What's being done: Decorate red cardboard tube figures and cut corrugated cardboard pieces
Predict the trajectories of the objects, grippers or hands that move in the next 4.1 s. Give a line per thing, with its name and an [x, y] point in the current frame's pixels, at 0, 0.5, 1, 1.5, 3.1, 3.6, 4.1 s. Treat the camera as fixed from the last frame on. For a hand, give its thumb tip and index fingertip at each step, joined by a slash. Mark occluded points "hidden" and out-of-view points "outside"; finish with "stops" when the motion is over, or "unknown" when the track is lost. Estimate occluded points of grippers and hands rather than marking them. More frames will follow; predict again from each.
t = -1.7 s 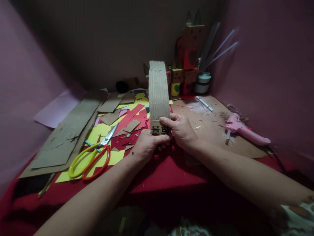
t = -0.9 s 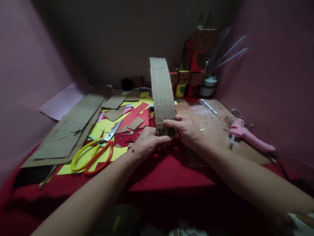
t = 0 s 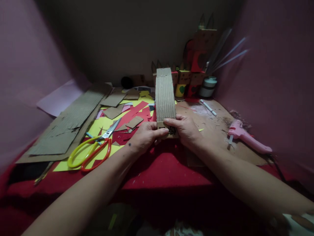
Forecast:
corrugated cardboard strip: [165, 95] [164, 97] [147, 103] [144, 97] [144, 108] [144, 97] [141, 86]
small cardboard piece with black printed characters: [167, 129] [166, 128] [155, 117] [160, 122] [170, 123] [171, 118] [171, 118]
scissors with red and yellow handles: [97, 144] [97, 144] [97, 144] [97, 144] hidden hidden [144, 141]
left hand: [171, 131]/[166, 137] [173, 135]/[166, 140] [162, 120]/[160, 125] [160, 117]/[159, 117] unknown
right hand: [164, 121]/[163, 121] [162, 121]/[163, 124] [160, 123]/[162, 128] [158, 124]/[155, 127] [166, 119]/[166, 116] [170, 113]/[170, 110] [168, 113]/[168, 109]

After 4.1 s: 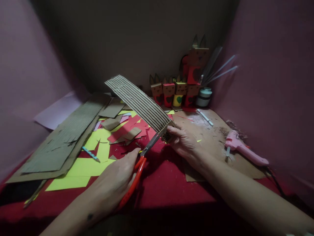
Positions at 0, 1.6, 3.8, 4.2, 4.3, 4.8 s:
corrugated cardboard strip: [139, 103] [131, 104] [158, 143] stops
small cardboard piece with black printed characters: [169, 132] [169, 132] [177, 125] [177, 135] [176, 137] [172, 135]
scissors with red and yellow handles: [142, 158] [143, 158] [153, 183] [140, 122] [146, 122] [157, 126]
left hand: [144, 169]/[146, 166] [138, 168]/[144, 164] [148, 183]/[145, 195] [153, 134]/[150, 125] [160, 132]/[155, 121] [170, 134]/[163, 125]
right hand: [166, 127]/[166, 123] [166, 129]/[170, 128] [177, 117]/[178, 113] [173, 132]/[174, 119] [172, 136]/[171, 118] [167, 139]/[164, 131]

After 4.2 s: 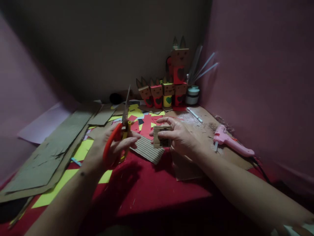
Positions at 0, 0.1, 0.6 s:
scissors with red and yellow handles: [122, 128] [128, 127] [138, 131]
left hand: [138, 139]/[136, 130] [145, 136]/[141, 125] [155, 137]/[148, 128]
right hand: [157, 134]/[158, 121] [156, 138]/[155, 121] [152, 142]/[150, 134]

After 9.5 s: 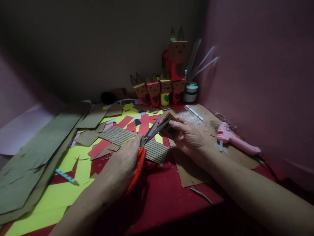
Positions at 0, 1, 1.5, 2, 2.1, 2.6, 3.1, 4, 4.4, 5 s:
small cardboard piece with black printed characters: [168, 127] [167, 129] [167, 130] [166, 130] [166, 130] [166, 131] [166, 132] [167, 132] [166, 133] [161, 135]
scissors with red and yellow handles: [141, 149] [143, 151] [145, 151] [145, 151] [145, 151] [146, 153] [145, 154] [145, 152] [100, 148] [75, 177]
left hand: [142, 152]/[148, 141] [140, 157]/[147, 151] [141, 162]/[146, 151] unknown
right hand: [168, 122]/[167, 119] [166, 125]/[169, 124] [165, 126]/[168, 124] [164, 127]/[167, 125] [164, 127]/[167, 125] [164, 127]/[167, 126] [163, 128]/[167, 126] [163, 129]/[165, 126] [166, 127]/[165, 126] [163, 127]/[159, 127]

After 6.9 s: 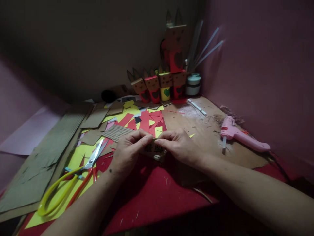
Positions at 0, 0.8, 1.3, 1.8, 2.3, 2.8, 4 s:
small cardboard piece with black printed characters: [154, 147] [156, 146] [161, 138] [161, 138] [161, 142] stops
left hand: [153, 136]/[152, 141] [150, 136]/[149, 141] [159, 141]/[154, 153] [165, 148]/[162, 155] [168, 155]/[165, 160] [156, 141]/[159, 147] [154, 141]/[154, 148]
right hand: [155, 141]/[159, 150] [157, 142]/[158, 151] [161, 129]/[162, 136] [159, 130]/[161, 134] [159, 130]/[161, 133] [157, 132]/[159, 135] [161, 132]/[162, 135]

